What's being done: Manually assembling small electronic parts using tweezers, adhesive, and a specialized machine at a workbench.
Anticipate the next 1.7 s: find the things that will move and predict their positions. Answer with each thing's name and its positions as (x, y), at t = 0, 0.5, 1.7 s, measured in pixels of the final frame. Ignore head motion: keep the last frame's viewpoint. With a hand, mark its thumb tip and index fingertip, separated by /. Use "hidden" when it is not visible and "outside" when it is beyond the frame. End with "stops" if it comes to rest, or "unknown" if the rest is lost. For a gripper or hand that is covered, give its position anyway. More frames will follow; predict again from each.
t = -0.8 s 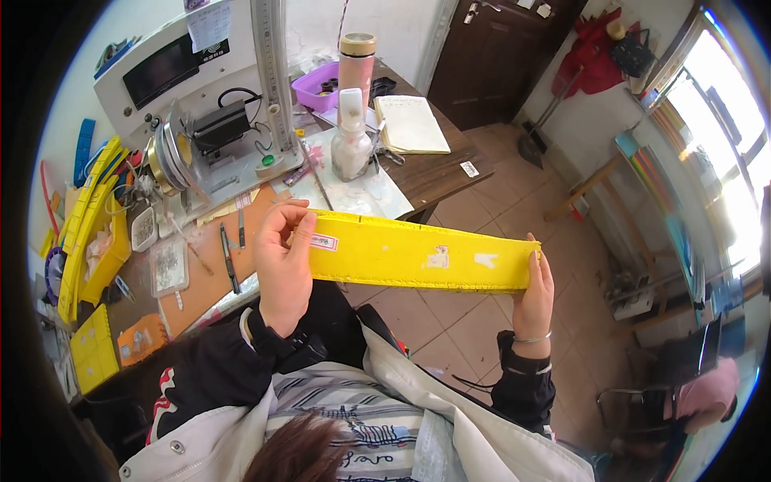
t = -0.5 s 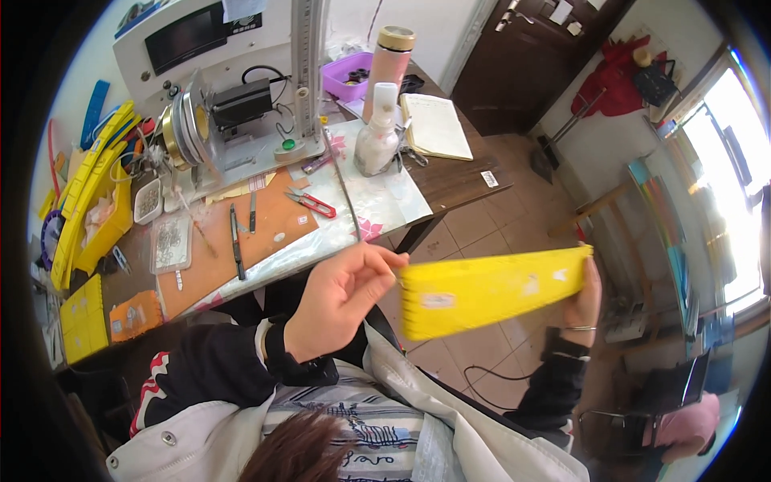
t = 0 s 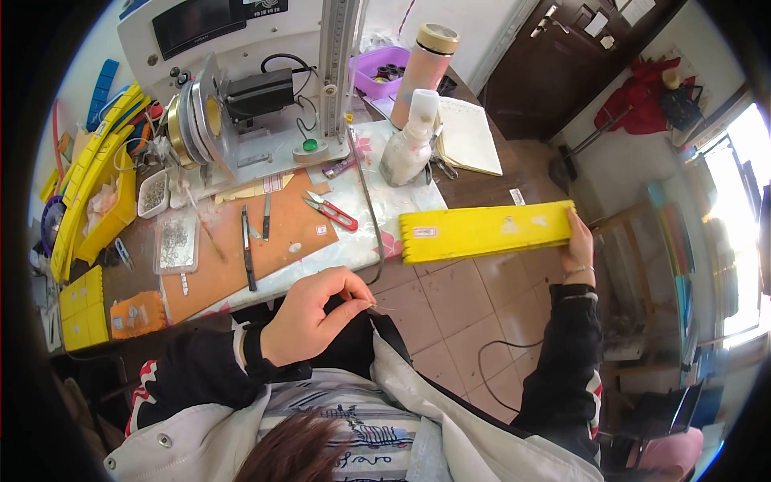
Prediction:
long yellow plastic strip with label: (488, 230) (455, 211) (447, 208)
left hand: (359, 302)/(360, 300) (374, 276)/(372, 270) (371, 266)/(367, 261)
right hand: (569, 210)/(560, 208) (529, 181)/(527, 183) (532, 191)/(536, 191)

